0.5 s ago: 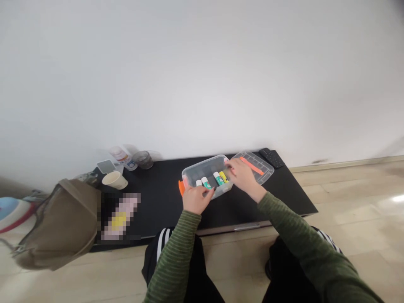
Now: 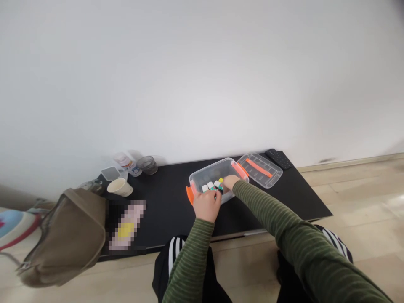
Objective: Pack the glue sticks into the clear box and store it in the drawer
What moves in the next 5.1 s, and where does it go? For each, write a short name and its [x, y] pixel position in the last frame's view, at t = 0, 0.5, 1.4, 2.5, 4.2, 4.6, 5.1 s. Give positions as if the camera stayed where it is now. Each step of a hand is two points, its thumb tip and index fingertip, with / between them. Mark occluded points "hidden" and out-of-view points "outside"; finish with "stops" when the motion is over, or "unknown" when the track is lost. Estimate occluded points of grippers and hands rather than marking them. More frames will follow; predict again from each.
green and white glue stick: [226, 190] [225, 199] [262, 186] [252, 190] [256, 192] stops
green and white glue stick: [211, 188] [211, 188] [211, 188] [211, 188] [210, 190] [248, 174] [258, 210]
green and white glue stick: [205, 189] [205, 189] [205, 189] [205, 189] [207, 194] [243, 182] [254, 216]
yellow glue stick: [228, 184] [224, 189] [266, 184] [257, 187] stops
yellow glue stick cap: hidden hidden [255, 206] [253, 195] hidden hidden [257, 191]

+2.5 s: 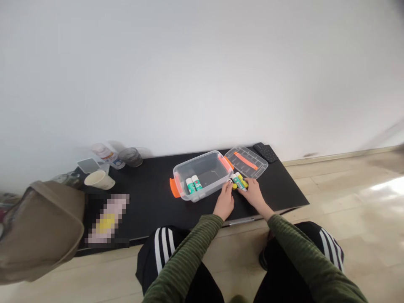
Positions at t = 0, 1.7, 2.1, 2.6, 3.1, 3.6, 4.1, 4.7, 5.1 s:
green and white glue stick: [197, 183] [195, 182] [230, 165] [241, 200] [261, 180] [254, 172] [251, 179] stops
green and white glue stick: [191, 186] [192, 186] [227, 174] [238, 207] [257, 183] [249, 174] [247, 181] stops
left hand: [230, 198]/[235, 183] [231, 196]/[234, 191] [230, 194]/[233, 191] [235, 194]/[232, 194] [231, 195]/[226, 196] [231, 196]/[224, 193] [228, 196]/[225, 190] [226, 195]/[224, 185] [231, 195]/[225, 182]
right hand: [240, 189]/[244, 180] [201, 190]/[199, 182] [230, 184]/[232, 170] [240, 215]/[239, 203] [256, 191]/[258, 186] [248, 182]/[254, 176] [249, 187]/[253, 180] [250, 186]/[249, 178] [246, 194]/[242, 187]

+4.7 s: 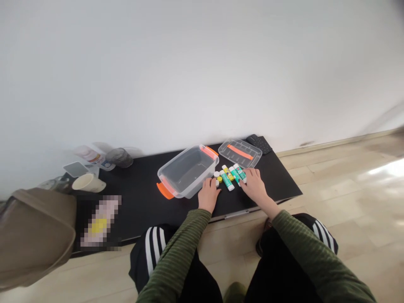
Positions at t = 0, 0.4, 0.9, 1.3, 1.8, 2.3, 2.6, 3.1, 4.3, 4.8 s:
green and white glue stick: [227, 180] [227, 180] [227, 180] [227, 180] [227, 180] [225, 179] [226, 179] [228, 187] [225, 190] [227, 181]
left hand: [219, 190]/[217, 180] [224, 190]/[217, 178] [227, 196]/[228, 206] unknown
right hand: [242, 180]/[241, 172] [238, 189]/[233, 183] [233, 207]/[243, 209] [243, 176]/[245, 201] [238, 178]/[239, 189] [227, 186]/[230, 183] [231, 184]/[232, 185] [235, 195]/[236, 192] [229, 195]/[230, 199] [230, 188]/[233, 185]

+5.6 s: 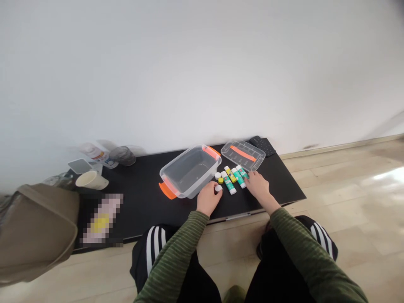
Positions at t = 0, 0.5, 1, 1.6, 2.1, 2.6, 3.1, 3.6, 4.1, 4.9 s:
green and white glue stick: [243, 173] [244, 172] [234, 182] [235, 186] [237, 188] [234, 190] [247, 175] [241, 173] stops
white glue stick cap: [218, 188] [221, 185] [219, 179] [222, 182] [224, 184] [224, 183] hidden hidden hidden hidden
left hand: [220, 191]/[220, 189] [223, 185]/[221, 180] [216, 179]/[218, 180] [219, 181]/[221, 180] [222, 184]/[224, 181] [223, 183]/[225, 180] [219, 186]/[221, 179] [220, 187]/[220, 183] [221, 188]/[220, 185] [220, 180]/[219, 181]
right hand: [246, 177]/[249, 177] [248, 177]/[250, 177] [239, 190]/[237, 184] [240, 192]/[236, 184] [241, 192]/[237, 186] [239, 196]/[235, 194] [249, 180]/[251, 179] [244, 178]/[246, 175] [229, 175]/[230, 175] [235, 186]/[235, 184]

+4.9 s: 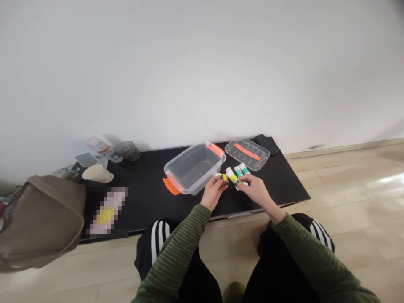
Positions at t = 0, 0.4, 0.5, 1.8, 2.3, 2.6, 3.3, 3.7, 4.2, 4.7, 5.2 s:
green and white glue stick: [239, 173] [239, 173] [239, 173] [239, 173] [239, 173] [239, 174] [237, 181] [240, 188] [242, 189] [240, 192] [233, 193]
yellow glue stick: [234, 178] [241, 185] [241, 185] [240, 178] [235, 178] stops
white glue stick cap: [218, 175] [218, 175] [218, 175] hidden hidden hidden [220, 178] [227, 181] [228, 182] [229, 183] hidden
left hand: [223, 178]/[223, 178] [226, 181]/[225, 179] [227, 181]/[225, 178] [218, 184]/[222, 175] [219, 185]/[221, 181] [219, 185]/[220, 182] [221, 177]/[220, 175] [224, 179]/[225, 176] [228, 182]/[227, 177] [229, 184]/[228, 178] [203, 180]/[202, 172]
right hand: [239, 184]/[238, 182] [243, 190]/[239, 184] [243, 190]/[238, 184] [238, 181]/[241, 181] [236, 178]/[239, 178] [240, 178]/[243, 177] [238, 186]/[238, 185] [240, 191]/[239, 186] [240, 192]/[238, 186] [238, 195]/[236, 192] [235, 191]/[230, 193]

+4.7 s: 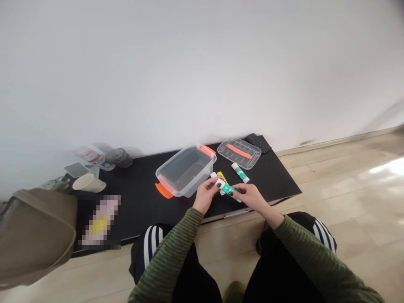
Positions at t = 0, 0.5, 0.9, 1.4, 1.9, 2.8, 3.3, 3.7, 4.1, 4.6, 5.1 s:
clear box with orange latches: [186, 172] [186, 172] [187, 172] [190, 185] stops
green and white glue stick: [217, 184] [217, 184] [217, 184] [217, 184] [217, 184] [215, 185] [220, 182] [204, 171] [176, 194] [183, 200] [186, 199]
green and white glue stick: [229, 190] [223, 191] [211, 174] [175, 202] [175, 204] [179, 207] stops
left hand: [220, 184]/[220, 178] [195, 181]/[193, 174] [169, 179]/[166, 174] [168, 198]/[164, 190] stops
right hand: [231, 194]/[229, 191] [227, 190]/[223, 193] [213, 182]/[210, 175] [182, 207]/[182, 201] [182, 208]/[180, 205] [218, 188]/[224, 186] [222, 182]/[225, 182] [208, 174]/[211, 169] [181, 198]/[186, 193] [190, 205]/[188, 200] [207, 172]/[203, 167]

